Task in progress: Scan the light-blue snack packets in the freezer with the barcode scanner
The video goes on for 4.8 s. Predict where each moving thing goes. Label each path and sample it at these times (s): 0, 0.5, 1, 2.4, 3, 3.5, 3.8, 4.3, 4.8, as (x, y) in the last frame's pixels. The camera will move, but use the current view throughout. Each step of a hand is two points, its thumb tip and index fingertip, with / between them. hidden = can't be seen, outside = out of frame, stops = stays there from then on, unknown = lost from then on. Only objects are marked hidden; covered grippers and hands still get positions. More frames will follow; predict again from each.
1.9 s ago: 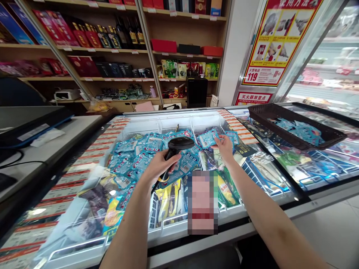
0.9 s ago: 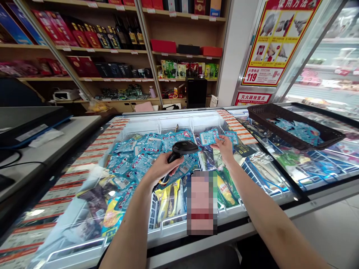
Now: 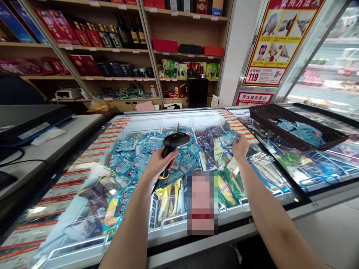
black barcode scanner: (174, 142) (175, 142) (175, 142) (185, 145) (187, 141) (186, 141) (189, 142) (185, 141) (176, 136)
light-blue snack packet: hidden hidden hidden (207, 137) (209, 136) (209, 136) (208, 136) (209, 136) (225, 139)
left hand: (179, 152)/(176, 156) (178, 152)/(176, 156) (179, 153)/(175, 156) (188, 155)/(184, 158) (191, 149)/(185, 152) (191, 150)/(184, 153) (192, 151)/(185, 155) (189, 150)/(184, 153) (180, 145)/(177, 148)
right hand: (236, 138)/(237, 135) (222, 145)/(229, 138) (189, 163)/(195, 153) (213, 139)/(216, 138) (216, 138)/(218, 136) (215, 138)/(218, 137) (215, 138)/(217, 137) (216, 138)/(217, 136) (234, 138)/(235, 134)

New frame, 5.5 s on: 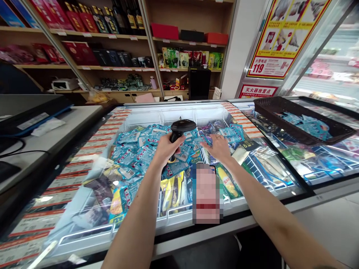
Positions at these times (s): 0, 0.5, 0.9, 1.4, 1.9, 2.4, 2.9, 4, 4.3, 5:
black barcode scanner: (181, 128) (187, 131) (192, 136) (193, 137) (188, 133) (175, 128) (173, 127) (188, 136) (187, 136) (176, 129)
light-blue snack packet: (203, 141) (210, 133) (214, 132) (214, 131) (224, 132) (227, 134) (228, 135) hidden hidden hidden
light-blue snack packet: hidden hidden hidden hidden hidden hidden (191, 148) (211, 132) (213, 132) (225, 133)
left hand: (186, 137)/(181, 142) (191, 141)/(185, 145) (195, 146)/(189, 149) (195, 147)/(189, 150) (191, 143)/(185, 146) (180, 137)/(176, 141) (179, 137)/(175, 140) (191, 147)/(184, 151) (190, 145)/(183, 150) (181, 138)/(176, 144)
right hand: (201, 144)/(208, 137) (211, 136)/(213, 134) (214, 134)/(217, 133) (215, 133)/(218, 134) (231, 132)/(232, 131) (225, 131)/(224, 130) (189, 151)/(194, 146) (217, 132)/(219, 130) (219, 131)/(221, 129) (231, 132)/(235, 125)

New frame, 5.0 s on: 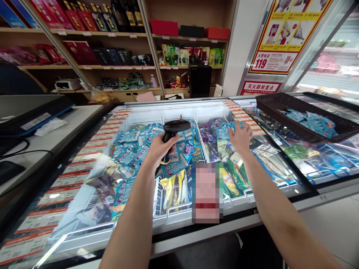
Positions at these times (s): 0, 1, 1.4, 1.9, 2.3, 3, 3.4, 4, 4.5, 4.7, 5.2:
black barcode scanner: (174, 128) (162, 125) (165, 126) (168, 127) (179, 130) (187, 135) (176, 129) (172, 128) (173, 128) stops
light-blue snack packet: hidden (181, 133) (193, 136) (202, 127) (219, 127) (216, 128) (239, 129) (242, 136) stops
light-blue snack packet: hidden hidden hidden hidden hidden hidden hidden (193, 146) (206, 142) (210, 142) (212, 139)
left hand: (180, 137)/(175, 143) (168, 134)/(166, 139) (171, 135)/(167, 139) (175, 136)/(170, 141) (184, 141)/(178, 145) (190, 145)/(185, 147) (181, 138)/(176, 142) (178, 137)/(174, 141) (178, 137)/(174, 143) stops
right hand: (231, 130)/(236, 123) (184, 132)/(190, 128) (199, 132)/(202, 134) (202, 131)/(208, 129) (219, 129)/(226, 131) (220, 129)/(223, 130) (249, 129)/(252, 126) (196, 149)/(193, 146) (203, 145)/(208, 136) (207, 144)/(213, 140) (210, 136)/(217, 130)

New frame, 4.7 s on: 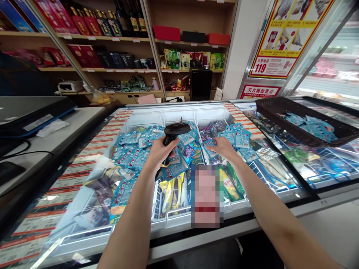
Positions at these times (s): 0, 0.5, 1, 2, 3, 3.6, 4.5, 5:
black barcode scanner: (175, 131) (176, 131) (185, 137) (166, 128) (168, 128) (179, 134) (187, 139) (183, 135)
light-blue snack packet: (210, 145) (212, 142) (214, 133) (237, 131) (235, 132) hidden hidden hidden
light-blue snack packet: hidden hidden hidden hidden (195, 140) (215, 138) (215, 132) (223, 133)
left hand: (180, 140)/(175, 145) (181, 141)/(176, 146) (189, 148)/(182, 151) (173, 137)/(169, 141) (173, 138)/(169, 143) (182, 143)/(176, 148) (189, 149)/(183, 153) (187, 145)/(181, 149)
right hand: (207, 147)/(213, 143) (210, 139)/(218, 133) (224, 130)/(222, 131) (243, 133)/(245, 131) (196, 142)/(199, 142) (219, 133)/(222, 136) (219, 131)/(224, 132) (228, 131)/(231, 129)

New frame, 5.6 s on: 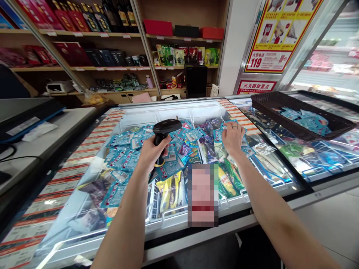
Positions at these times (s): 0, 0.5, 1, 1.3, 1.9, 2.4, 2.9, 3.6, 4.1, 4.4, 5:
black barcode scanner: (165, 129) (166, 129) (168, 130) (175, 134) (178, 136) (178, 136) (177, 136) (159, 127) (156, 126) (150, 126) (150, 130)
light-blue snack packet: (223, 134) (231, 140) (231, 140) hidden hidden hidden hidden hidden hidden hidden hidden
light-blue snack packet: (195, 134) (193, 138) (204, 138) (204, 136) (206, 131) (206, 130) (207, 129) (227, 132) (228, 132) stops
left hand: (171, 139)/(168, 143) (171, 140)/(167, 144) (173, 140)/(169, 144) (179, 144)/(175, 147) (181, 146)/(177, 149) (182, 147)/(177, 150) (181, 146)/(176, 150) (166, 137)/(162, 142) (164, 137)/(160, 140) (159, 137)/(156, 140) (158, 140)/(155, 144)
right hand: (226, 130)/(224, 126) (196, 140)/(196, 138) (205, 139)/(209, 128) (211, 131)/(211, 128) (215, 128)/(215, 125) (216, 128)/(216, 125) (216, 128)/(216, 125) (236, 124)/(237, 121) (220, 132)/(228, 124) (205, 136)/(204, 129) (177, 148)/(179, 138)

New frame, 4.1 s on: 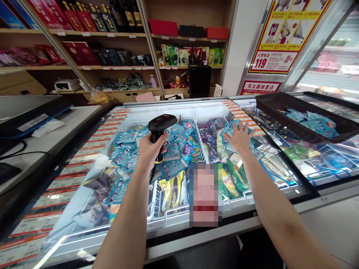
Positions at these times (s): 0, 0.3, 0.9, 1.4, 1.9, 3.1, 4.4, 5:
black barcode scanner: (160, 125) (154, 125) (155, 128) (160, 130) (162, 131) (177, 138) (175, 137) (160, 130)
light-blue snack packet: hidden hidden (182, 139) (185, 136) (198, 133) (207, 129) (214, 132) (223, 131)
left hand: (168, 136)/(165, 138) (164, 135)/(160, 138) (162, 139)/(159, 142) (166, 142)/(162, 145) (168, 141)/(165, 144) (182, 149)/(176, 152) (180, 148)/(174, 152) (168, 141)/(164, 144)
right hand: (224, 132)/(231, 124) (209, 136)/(208, 129) (180, 147)/(183, 137) (182, 142)/(186, 135) (205, 132)/(209, 132) (214, 129)/(219, 131) (223, 131)/(221, 129) (218, 133)/(221, 128)

